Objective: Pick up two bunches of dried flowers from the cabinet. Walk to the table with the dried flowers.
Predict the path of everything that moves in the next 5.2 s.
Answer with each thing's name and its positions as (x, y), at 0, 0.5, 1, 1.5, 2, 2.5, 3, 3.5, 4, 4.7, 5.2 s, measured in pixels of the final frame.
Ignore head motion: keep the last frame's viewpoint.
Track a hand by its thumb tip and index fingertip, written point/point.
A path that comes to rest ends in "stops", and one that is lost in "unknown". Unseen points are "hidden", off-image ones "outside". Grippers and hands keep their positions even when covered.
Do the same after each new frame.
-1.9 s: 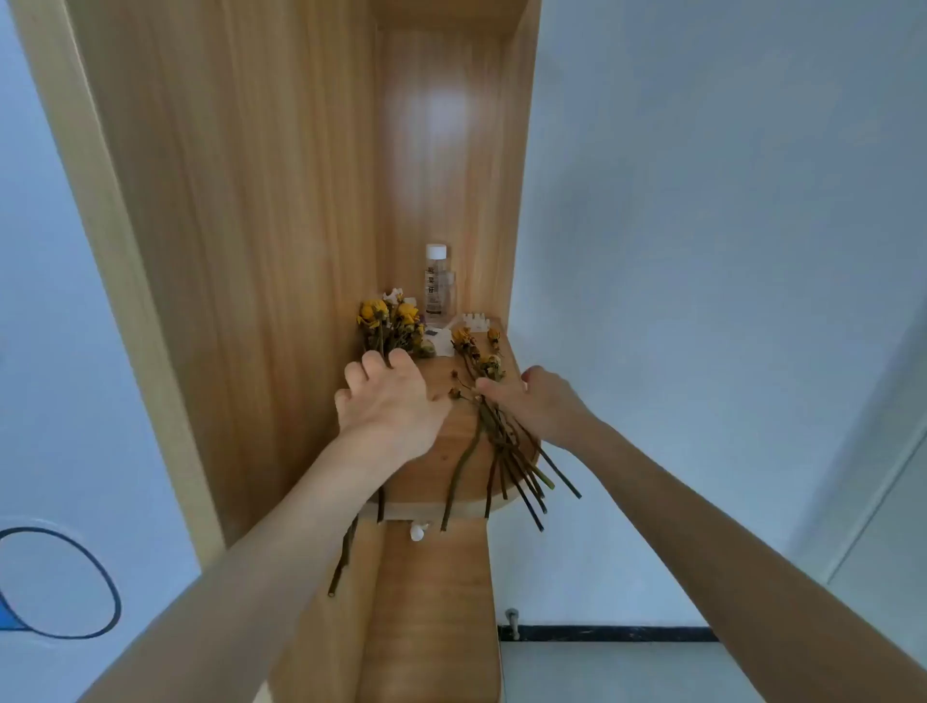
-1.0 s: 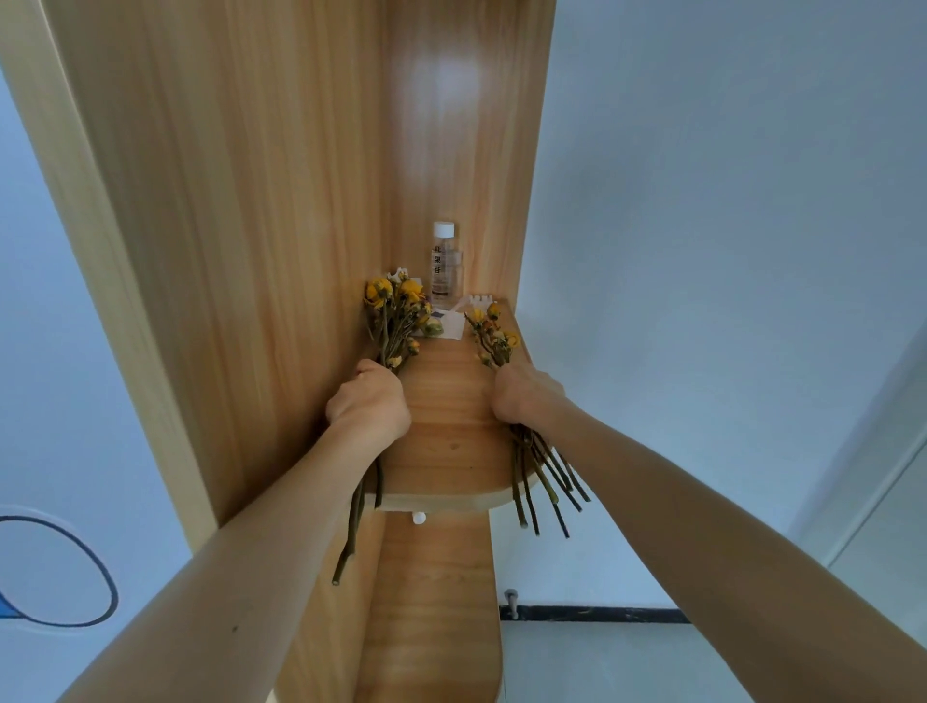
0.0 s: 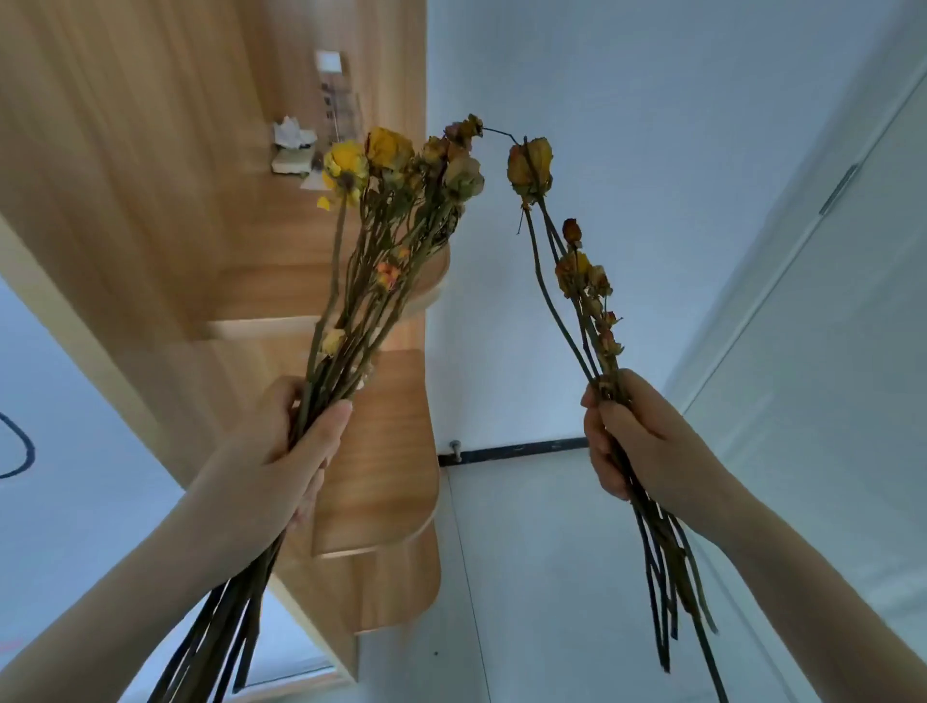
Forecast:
large bunch of dried flowers: (326, 384) (361, 587) (354, 653) (380, 655) outside outside outside hidden hidden hidden hidden
small bunch of dried flowers: (611, 399) (595, 599) outside outside outside outside hidden hidden hidden hidden hidden
left hand: (347, 396)/(329, 427) (359, 636)/(353, 641) outside (370, 695)/outside outside outside outside unknown
right hand: (599, 406)/(582, 410) (583, 620)/(590, 642) outside outside outside outside unknown

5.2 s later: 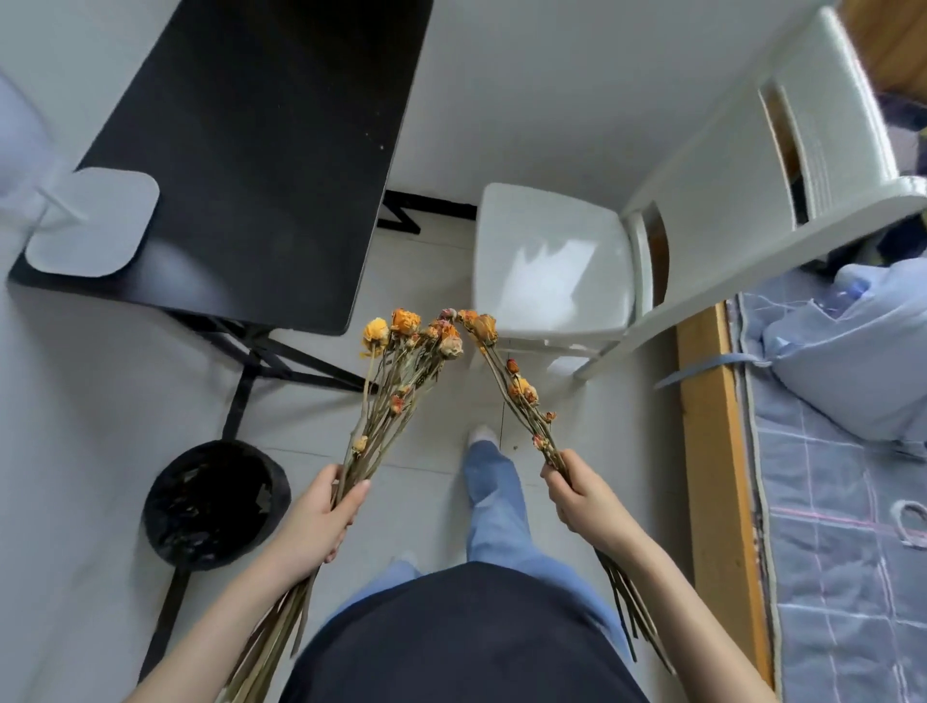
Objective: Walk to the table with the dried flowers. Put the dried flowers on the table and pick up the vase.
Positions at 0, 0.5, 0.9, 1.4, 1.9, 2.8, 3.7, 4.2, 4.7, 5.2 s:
large bunch of dried flowers: (362, 457) (402, 283) (342, 200) (259, 137) (221, 91) (270, 8) (296, 24) stops
small bunch of dried flowers: (553, 457) (576, 266) (511, 182) (405, 88) (330, 23) outside (304, 9) stops
left hand: (368, 481)/(361, 491) (413, 298)/(408, 311) (352, 213)/(351, 227) (277, 147)/(278, 161) (242, 93)/(244, 103) (290, 8)/(293, 14) (273, 39)/(273, 43) outside outside outside
right hand: (549, 469)/(550, 482) (573, 280)/(581, 291) (507, 200)/(519, 203) (403, 108)/(416, 113) (331, 49)/(336, 53) (286, 11)/(289, 19) (287, 6)/(286, 2) outside outside outside

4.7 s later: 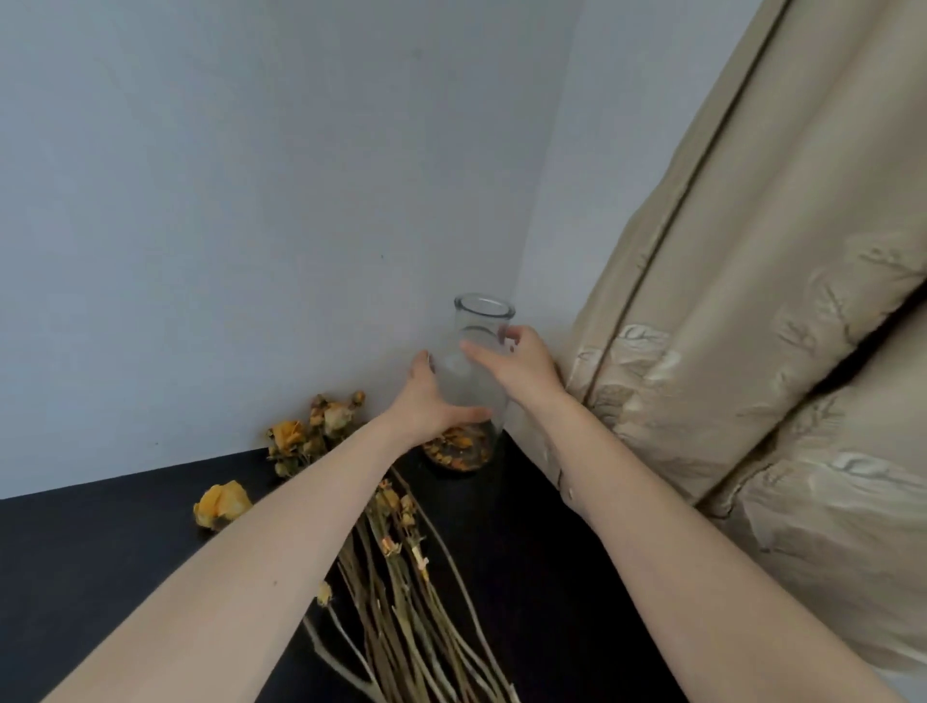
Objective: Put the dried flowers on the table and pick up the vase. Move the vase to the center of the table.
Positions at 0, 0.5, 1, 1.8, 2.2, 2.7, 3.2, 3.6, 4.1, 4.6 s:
clear glass vase with petals: (469, 384) (466, 371) (235, 416) outside outside outside outside stops
large yellow dried rose stem: (319, 645) (319, 645) (319, 645) (319, 645) (319, 645) (319, 645) (319, 645) (319, 645) (331, 640) (297, 622)
branched dried stem with small orange blooms: hidden hidden hidden hidden hidden hidden hidden hidden (380, 615) (395, 563)
left hand: (495, 410)/(421, 349) (497, 394)/(431, 332) (290, 472)/(162, 346) outside outside outside outside (339, 620)/(325, 662) (332, 624)/(331, 651) (284, 583)/(311, 618)
right hand: (461, 340)/(501, 327) (448, 321)/(479, 307) (128, 312)/(238, 259) outside outside outside (391, 570)/(381, 569) (401, 587)/(406, 582) (355, 614)/(368, 623) (377, 532)/(379, 549)

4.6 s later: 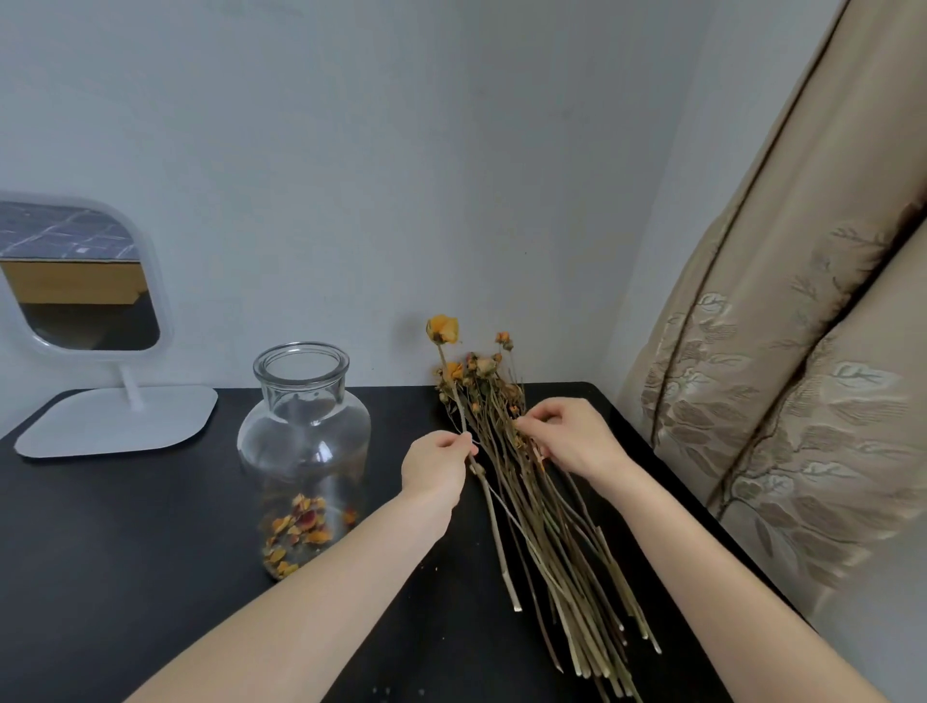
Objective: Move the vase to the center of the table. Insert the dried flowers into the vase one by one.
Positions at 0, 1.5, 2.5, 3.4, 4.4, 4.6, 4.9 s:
large yellow dried rose stem: (469, 452) (251, 225) (316, 361) (302, 375) stops
branched dried stem with small orange blooms: (527, 432) (332, 210) (325, 345) (316, 402) stops
short dried stem with pale yellow bud: hidden (479, 535) (479, 535) (479, 535) (479, 535) (495, 552) (454, 554)
left hand: (462, 432)/(478, 449) (253, 233)/(275, 238) (289, 351)/(288, 349) (339, 422)/(323, 369) (495, 501)/(470, 501) (488, 506)/(471, 505) (472, 504)/(460, 508)
right hand: (516, 416)/(517, 426) (333, 193)/(329, 200) (322, 322)/(316, 326) (362, 355)/(358, 366) (494, 477)/(513, 472) (486, 473)/(506, 464) (500, 471)/(513, 466)

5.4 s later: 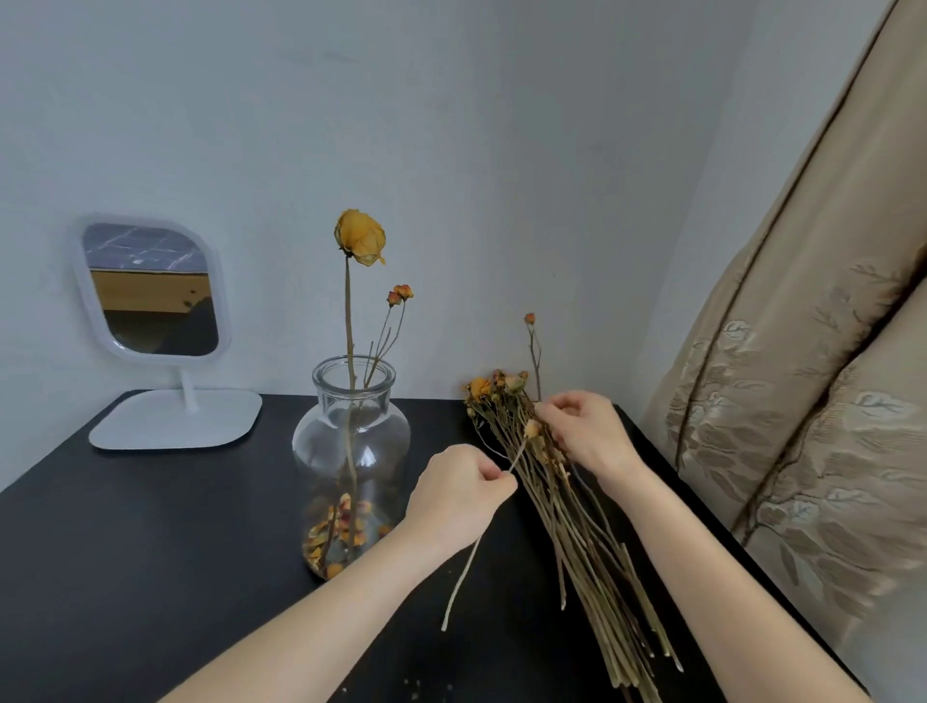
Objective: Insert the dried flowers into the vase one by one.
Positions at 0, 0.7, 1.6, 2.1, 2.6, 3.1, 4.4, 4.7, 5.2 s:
short dried stem with pale yellow bud: (488, 519) (296, 227) (343, 410) (358, 473) stops
thin dried stem with orange bud: (543, 428) (450, 188) (380, 359) (372, 394) stops
long dried stem with pink buds: hidden hidden hidden hidden hidden (540, 502) (524, 489) (519, 491) (511, 501)
long dried stem with pale green rose: hidden hidden hidden hidden hidden (559, 497) (571, 488) (571, 482) (565, 490)
left hand: (506, 470)/(491, 508) (289, 186)/(292, 191) (332, 355)/(332, 365) (412, 479)/(395, 493) (535, 516)/(523, 521) (544, 490)/(527, 509) (527, 468)/(521, 480) (524, 466)/(513, 484) (517, 473)/(510, 508)
right hand: (536, 402)/(532, 409) (459, 162)/(453, 168) (374, 344)/(380, 348) (420, 381)/(426, 379) (579, 476)/(576, 478) (546, 481)/(554, 486) (558, 460)/(563, 468) (560, 458)/(564, 467) (552, 459)/(555, 472)

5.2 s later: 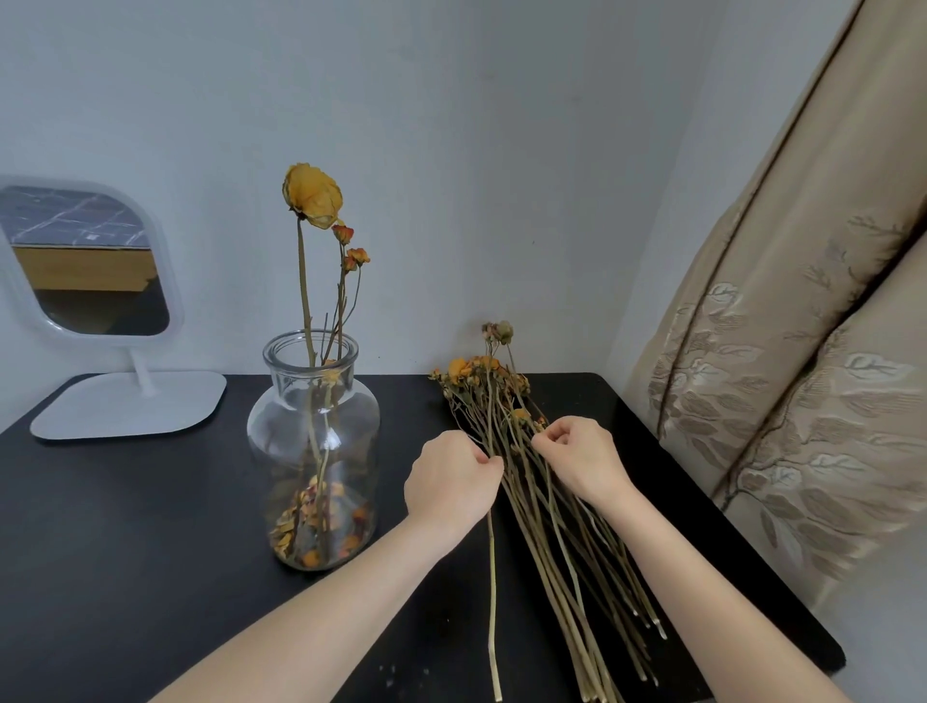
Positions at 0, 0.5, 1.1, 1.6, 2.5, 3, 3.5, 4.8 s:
long dried stem with pink buds: (490, 478) (486, 412) (346, 102) outside (256, 288) (229, 295) (243, 301) (243, 301)
long dried stem with pale green rose: (546, 464) (564, 383) (515, 199) (450, 73) (463, 99) (494, 110) (416, 168) (367, 290)
left hand: (495, 449)/(488, 486) (485, 388)/(489, 429) (356, 157)/(374, 179) outside/(193, 2) (284, 284)/(284, 291) (279, 257)/(296, 272) (330, 408)/(329, 351) (379, 394)/(343, 356)
right hand: (533, 433)/(535, 446) (555, 340)/(554, 349) (525, 153)/(518, 177) (458, 54)/(443, 59) (475, 81)/(457, 86) (510, 98)/(492, 100) (425, 154)/(410, 164) (366, 239)/(353, 277)

